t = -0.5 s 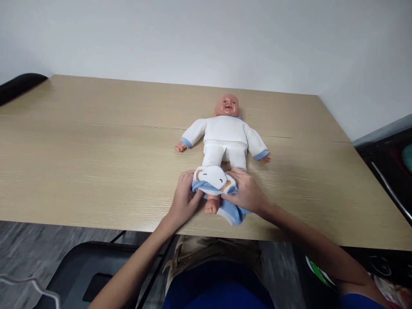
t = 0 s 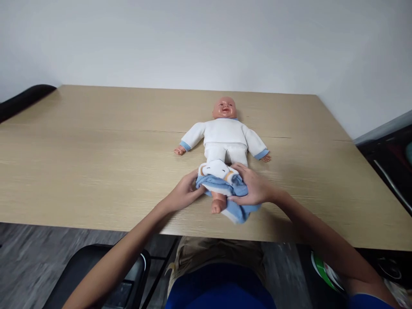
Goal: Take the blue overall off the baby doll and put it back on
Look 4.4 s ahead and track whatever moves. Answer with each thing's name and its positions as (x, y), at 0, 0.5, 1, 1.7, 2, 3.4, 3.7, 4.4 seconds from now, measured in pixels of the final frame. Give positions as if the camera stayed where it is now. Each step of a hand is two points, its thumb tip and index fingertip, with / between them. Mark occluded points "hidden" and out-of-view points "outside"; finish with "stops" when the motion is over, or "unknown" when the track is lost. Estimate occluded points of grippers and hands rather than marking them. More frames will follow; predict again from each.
blue overall: (223, 187) (232, 191) (236, 188) (237, 191) (236, 192) (241, 187) (240, 181) (242, 173)
left hand: (208, 185)/(212, 174) (208, 182)/(207, 171) (240, 176)/(231, 169) (233, 202)/(234, 196) (236, 201)/(232, 196) (232, 199)/(234, 188) (240, 181)/(240, 181) (245, 181)/(237, 187)
right hand: (229, 197)/(225, 179) (240, 183)/(240, 177) (247, 172)/(246, 169) (250, 193)/(244, 188) (247, 194)/(248, 194) (257, 180)/(250, 183) (265, 193)/(247, 191) unknown

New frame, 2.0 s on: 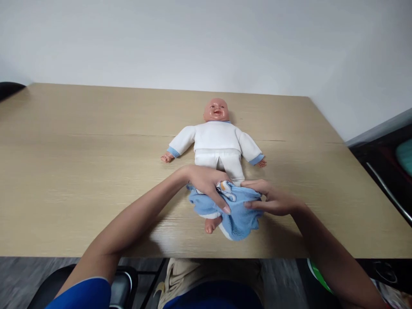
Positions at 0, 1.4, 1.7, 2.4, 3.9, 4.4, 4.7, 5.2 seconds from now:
blue overall: (230, 206) (236, 199) (234, 193) (236, 186) (235, 209) (238, 197) (231, 195) (224, 195)
left hand: (230, 219)/(226, 211) (226, 216)/(228, 201) (235, 195)/(234, 193) (240, 196)/(231, 200) (234, 206)/(239, 188) (235, 207)/(236, 190) (229, 199)/(227, 196) (212, 203)/(212, 187)
right hand: (243, 208)/(243, 206) (254, 192)/(245, 194) (263, 208)/(242, 203) unknown

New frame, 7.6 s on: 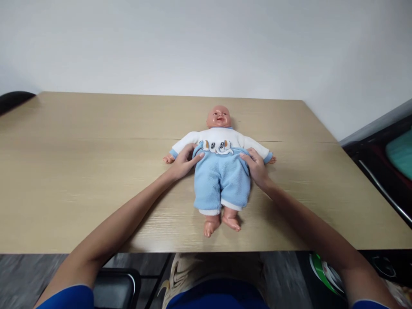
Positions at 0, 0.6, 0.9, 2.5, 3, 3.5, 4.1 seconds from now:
left hand: (205, 154)/(199, 155) (207, 152)/(205, 155) (202, 159)/(198, 159) (198, 158)/(204, 156) (196, 157)/(200, 156) (199, 155)/(202, 153) (197, 149)/(200, 146)
right hand: (239, 154)/(243, 159) (235, 152)/(236, 153) (242, 150)/(237, 151) unknown

